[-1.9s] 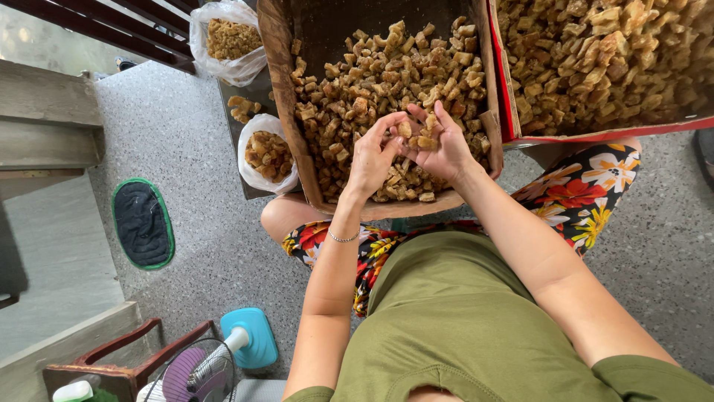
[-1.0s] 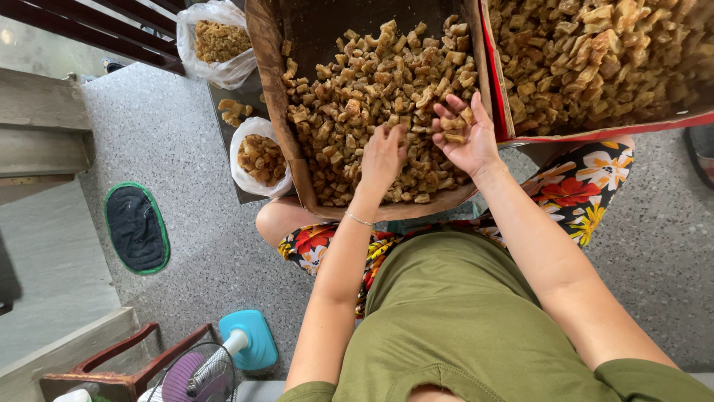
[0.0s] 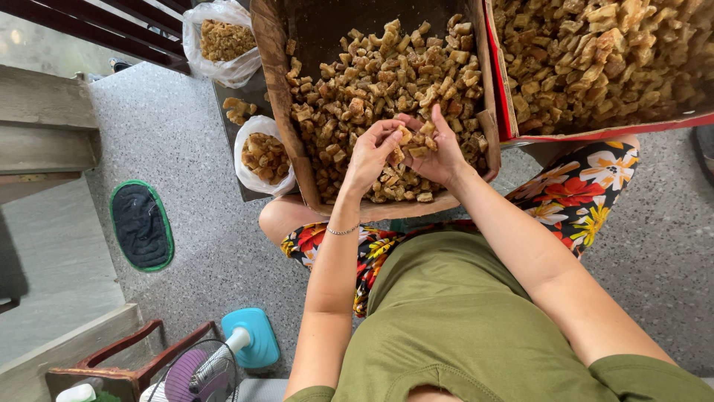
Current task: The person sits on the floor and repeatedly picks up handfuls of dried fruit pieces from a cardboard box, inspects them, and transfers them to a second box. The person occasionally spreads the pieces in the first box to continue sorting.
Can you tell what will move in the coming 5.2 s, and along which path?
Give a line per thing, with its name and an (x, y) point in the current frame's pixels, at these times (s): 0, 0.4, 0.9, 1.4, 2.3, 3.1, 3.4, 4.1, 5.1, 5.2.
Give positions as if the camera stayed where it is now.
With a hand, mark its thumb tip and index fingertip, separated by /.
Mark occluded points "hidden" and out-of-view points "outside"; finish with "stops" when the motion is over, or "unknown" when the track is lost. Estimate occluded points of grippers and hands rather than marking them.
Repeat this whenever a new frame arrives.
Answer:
handful of dried fruit pieces: (419, 140) (408, 137) (421, 132) (421, 137) (614, 41) hidden hidden hidden hidden hidden
handful of dried fruit pieces: hidden hidden hidden hidden (363, 124) (389, 125) (391, 124) (391, 126) (411, 142) (411, 136)
left hand: (397, 133)/(402, 127) (392, 128)/(395, 121) (390, 126)/(394, 118) (352, 123)/(355, 112) (352, 122)/(354, 113) (378, 126)/(373, 110) (360, 123)/(362, 111) (380, 127)/(370, 105) (368, 123)/(371, 116) (395, 138)/(396, 124)
right hand: (438, 109)/(403, 119) (406, 129)/(403, 129) (435, 110)/(408, 107) (428, 112)/(415, 116) (598, 27)/(599, 20) (404, 131)/(404, 120) (416, 130)/(412, 114) (405, 130)/(400, 136) (416, 124)/(408, 134) (419, 119)/(408, 129)

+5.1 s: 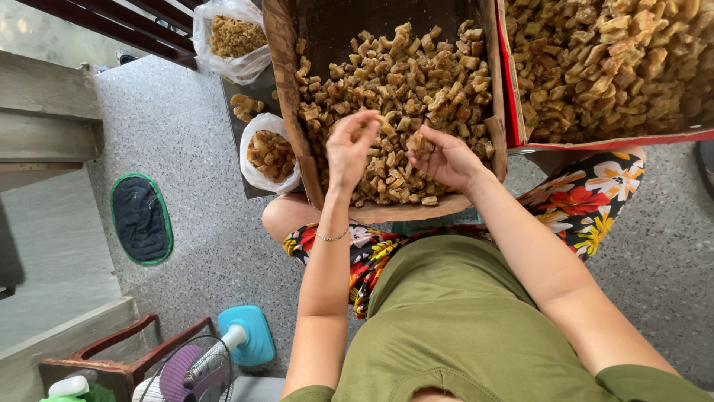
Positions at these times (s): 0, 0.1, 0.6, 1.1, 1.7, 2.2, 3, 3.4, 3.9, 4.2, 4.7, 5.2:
handful of dried fruit pieces: (419, 144) (420, 138) (415, 143) (421, 134) (411, 139) (409, 138) (412, 139) (420, 145) (411, 150) (421, 147) (448, 135) (602, 45)
left hand: (378, 124)/(381, 116) (404, 139)/(406, 125) (408, 139)/(401, 139) (418, 150)/(413, 139) (395, 145)/(392, 116) (398, 148)/(398, 124) (395, 139)/(397, 127) (408, 148)/(408, 134) (391, 140)/(399, 136) (390, 141)/(397, 132) (373, 143)/(371, 128) (400, 156)/(374, 124)
right hand: (425, 127)/(417, 136) (428, 121)/(416, 131) (420, 122)/(417, 132) (446, 108)/(420, 113) (425, 124)/(414, 126) (413, 138)/(403, 130) (424, 132)/(413, 123) (434, 111)/(407, 120) (413, 133)/(406, 135) (427, 125)/(412, 127) (464, 98)/(445, 110) (588, 52)/(611, 31)

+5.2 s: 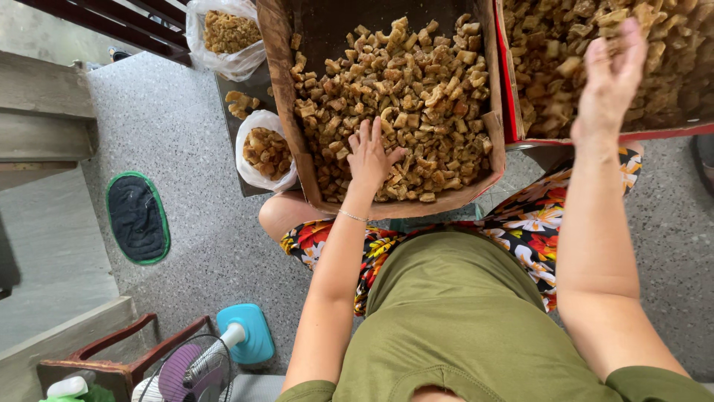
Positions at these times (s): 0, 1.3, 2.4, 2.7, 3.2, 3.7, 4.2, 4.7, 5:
handful of dried fruit pieces: hidden (405, 137) (437, 142) (428, 135) (454, 140) (415, 135) (410, 132) (421, 135) (429, 130)
left hand: (401, 152)/(375, 120) (397, 142)/(393, 119) (372, 121)/(384, 112) (401, 130)/(408, 112) (397, 144)/(397, 128) (392, 131)/(393, 120) (382, 134)/(389, 122) (395, 127)/(400, 126) (386, 127)/(401, 121)
right hand: (594, 46)/(618, 25) (422, 121)/(404, 122) (439, 123)/(427, 122) (435, 113)/(420, 118) (459, 114)/(445, 117) (412, 132)/(402, 124) (421, 127)/(409, 121) (412, 137)/(407, 125) (444, 109)/(422, 105)

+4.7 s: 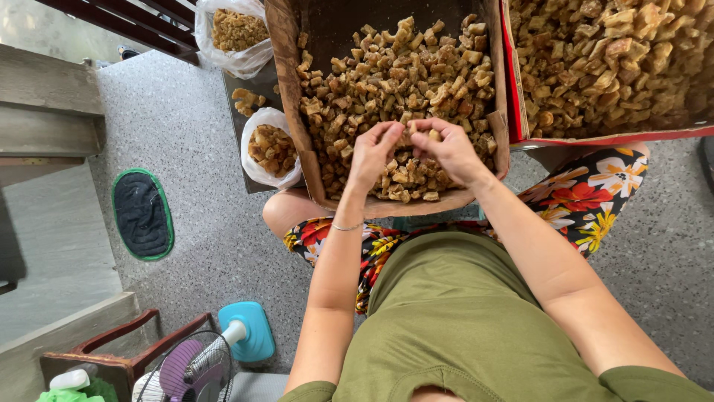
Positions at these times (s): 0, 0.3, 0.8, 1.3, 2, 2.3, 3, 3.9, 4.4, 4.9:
handful of dried fruit pieces: (424, 136) (432, 131) (434, 138) (484, 105) (428, 139) (435, 143) (433, 149) (429, 141) (432, 145) (471, 115)
left hand: (398, 128)/(402, 127) (389, 128)/(404, 122) (416, 139)/(424, 108) (426, 178)/(435, 156) (410, 142)/(399, 130) (401, 135)/(403, 123) (400, 134)/(405, 118) (406, 136)/(412, 119) (419, 129)/(430, 119) (379, 137)/(379, 126)
right hand: (415, 138)/(410, 127) (446, 110)/(424, 106) (457, 105)/(426, 109) (502, 83)/(488, 83) (424, 129)/(415, 124) (439, 121)/(425, 125) (438, 125)/(419, 131) (440, 114)/(426, 121) (444, 111)/(421, 115) (495, 79)/(472, 90)

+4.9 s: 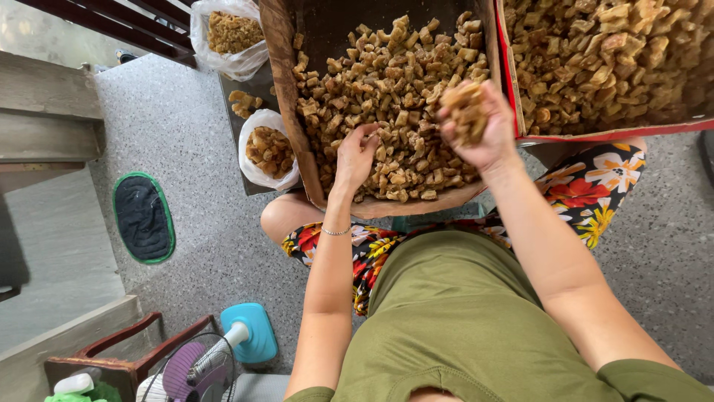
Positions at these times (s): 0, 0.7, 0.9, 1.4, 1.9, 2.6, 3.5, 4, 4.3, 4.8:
handful of dried fruit pieces: hidden hidden hidden (396, 140) (370, 133) (416, 141) (422, 136) (416, 140) (407, 139) (412, 144)
left hand: (375, 136)/(375, 125) (390, 150)/(378, 126) (387, 147)/(375, 124) (396, 128)/(401, 124) (373, 131)/(365, 103) (386, 129)/(387, 122) (394, 131)/(400, 129) (380, 134)/(390, 117) (384, 127)/(391, 125) (382, 126)/(400, 128)
right hand: (490, 77)/(467, 88) (587, 24)/outside (475, 93)/(479, 76) (432, 107)/(411, 113) (422, 128)/(408, 108) (421, 126)/(400, 118) (433, 113)/(406, 114) (428, 119)/(421, 114) (412, 130)/(401, 125) (414, 130)/(403, 132)

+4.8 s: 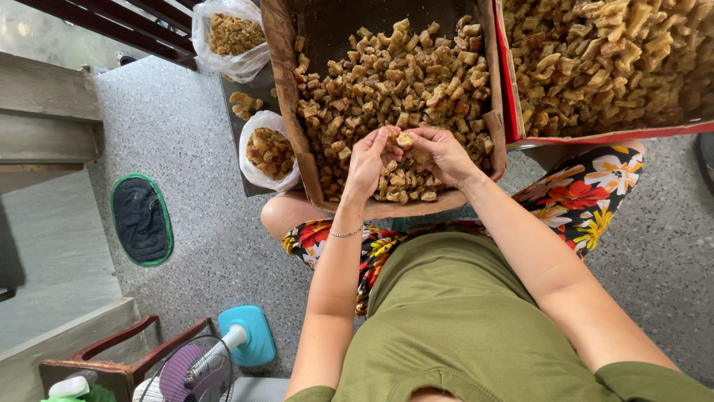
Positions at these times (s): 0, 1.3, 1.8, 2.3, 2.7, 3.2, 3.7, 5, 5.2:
handful of dried fruit pieces: (412, 146) (422, 145) (560, 34) hidden hidden hidden hidden hidden hidden
handful of dried fruit pieces: hidden hidden hidden hidden hidden (399, 145) (411, 137) (421, 144) (427, 144)
left hand: (382, 128)/(400, 130) (392, 127)/(399, 117) (386, 156)/(373, 130) (408, 159)/(395, 119) (389, 148)/(385, 127) (391, 140)/(402, 117) (393, 134)/(396, 129) (362, 115)/(382, 108) (366, 127)/(375, 109)
right hand: (414, 132)/(403, 134) (437, 112)/(411, 122) outside/(573, 5) (486, 89)/(488, 77) (434, 131)/(429, 128) (423, 113)/(401, 117) (425, 120)/(416, 120) (439, 110)/(413, 120) (429, 117)/(418, 120)

